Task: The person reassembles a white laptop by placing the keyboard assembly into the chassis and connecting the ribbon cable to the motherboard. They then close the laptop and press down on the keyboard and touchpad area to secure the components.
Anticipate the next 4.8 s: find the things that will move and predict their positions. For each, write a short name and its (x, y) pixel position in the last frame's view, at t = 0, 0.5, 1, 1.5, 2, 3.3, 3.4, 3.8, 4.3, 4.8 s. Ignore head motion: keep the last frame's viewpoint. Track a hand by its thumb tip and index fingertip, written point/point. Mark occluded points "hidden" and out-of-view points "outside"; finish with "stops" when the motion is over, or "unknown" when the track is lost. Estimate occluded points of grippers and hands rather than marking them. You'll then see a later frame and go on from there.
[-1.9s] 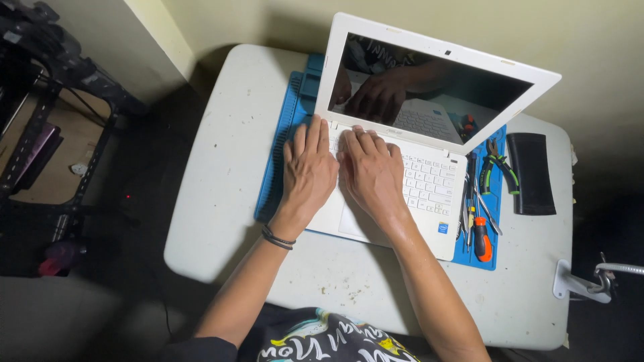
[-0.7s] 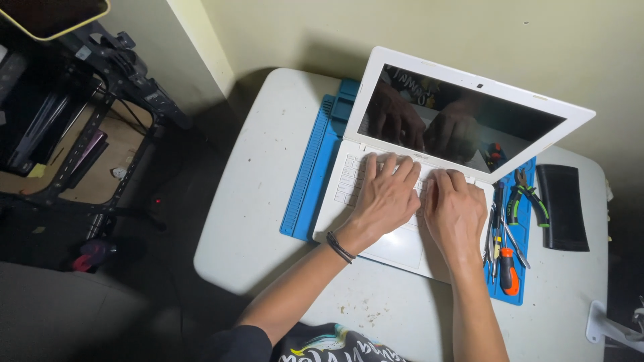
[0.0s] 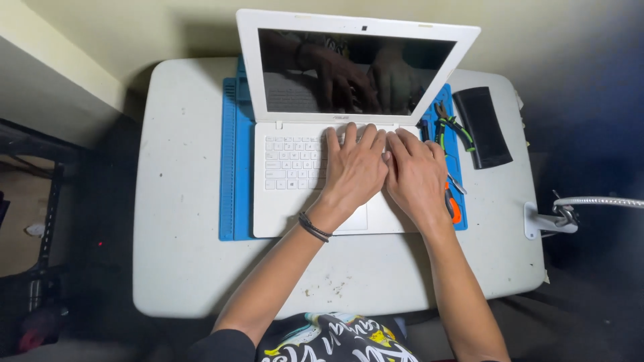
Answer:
left hand: (377, 160)/(381, 137) (374, 165)/(380, 135) (293, 168)/(273, 135) (281, 173)/(265, 138) (265, 189)/(248, 175) (253, 138)/(260, 150) (257, 138)/(261, 151) (253, 140)/(259, 154) (252, 138)/(258, 155) (258, 152)/(260, 156)
right hand: (387, 152)/(389, 136) (419, 156)/(406, 138) (311, 153)/(312, 134) (302, 206)/(301, 170) (314, 234)/(301, 214) (312, 235)/(304, 216) (302, 225)/(297, 196) (274, 159)/(267, 138) (273, 147)/(262, 132) (296, 149)/(289, 138)

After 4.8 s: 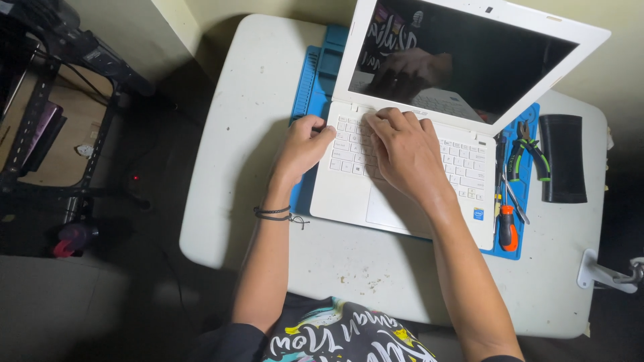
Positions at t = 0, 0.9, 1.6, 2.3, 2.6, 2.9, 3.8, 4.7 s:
left hand: (329, 130)/(326, 134) (339, 148)/(324, 141) (403, 150)/(413, 131) (439, 160)/(454, 137) (445, 163)/(455, 140) (464, 178)/(472, 148) (362, 187)/(347, 141) (337, 151)/(334, 121)
right hand: (376, 136)/(369, 124) (397, 153)/(378, 131) (422, 149)/(420, 133) (466, 148)/(462, 138) (484, 153)/(475, 146) (508, 163)/(494, 148) (491, 174)/(505, 166) (499, 174)/(505, 178)

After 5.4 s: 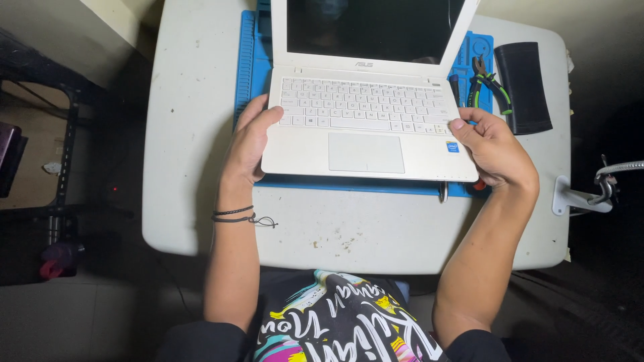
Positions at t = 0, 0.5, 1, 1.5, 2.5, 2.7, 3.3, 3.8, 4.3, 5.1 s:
left hand: (279, 111)/(286, 98) (283, 105)/(286, 94) (274, 96)/(280, 95) (288, 112)/(295, 101) (327, 168)/(328, 162) (330, 167)/(327, 161) (330, 171)/(310, 160) (278, 103)/(266, 80) (276, 93)/(272, 74) (320, 107)/(313, 75)
right hand: (453, 122)/(445, 118) (464, 97)/(446, 112) (452, 92)/(447, 109) (439, 159)/(454, 111) (407, 168)/(413, 171) (410, 165)/(417, 173) (453, 157)/(461, 173) (427, 193)/(431, 166) (458, 175)/(467, 146) (379, 99)/(378, 83)

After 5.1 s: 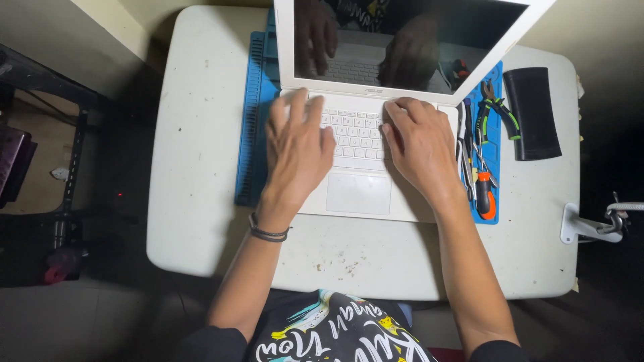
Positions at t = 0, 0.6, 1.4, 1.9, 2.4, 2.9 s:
left hand: (326, 132)/(320, 101) (323, 128)/(303, 99) (311, 146)/(296, 119) (353, 164)/(358, 126) (304, 175)/(314, 112) (285, 194)/(321, 125)
right hand: (386, 125)/(386, 108) (375, 125)/(379, 109) (455, 142)/(447, 129) (440, 178)/(450, 138) (428, 199)/(442, 136) (424, 224)/(435, 145)

